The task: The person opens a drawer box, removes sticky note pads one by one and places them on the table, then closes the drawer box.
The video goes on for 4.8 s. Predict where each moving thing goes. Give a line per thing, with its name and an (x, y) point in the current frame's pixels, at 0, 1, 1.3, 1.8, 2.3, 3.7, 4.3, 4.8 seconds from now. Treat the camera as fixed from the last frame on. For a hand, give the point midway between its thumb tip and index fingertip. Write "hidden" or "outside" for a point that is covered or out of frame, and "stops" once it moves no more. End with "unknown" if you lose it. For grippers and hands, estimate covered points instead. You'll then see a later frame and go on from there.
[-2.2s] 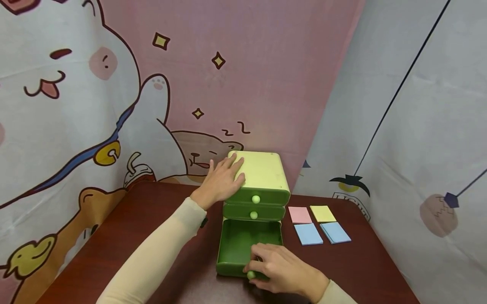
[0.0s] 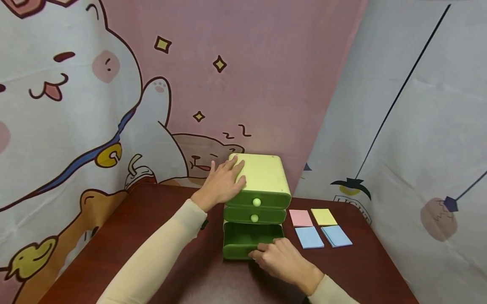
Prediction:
green drawer with round knob: (253, 244) (252, 237) (252, 234) (252, 230) stops
right hand: (258, 259) (257, 247) (256, 244) (256, 240) (256, 238) (257, 236) (257, 240) (258, 240)

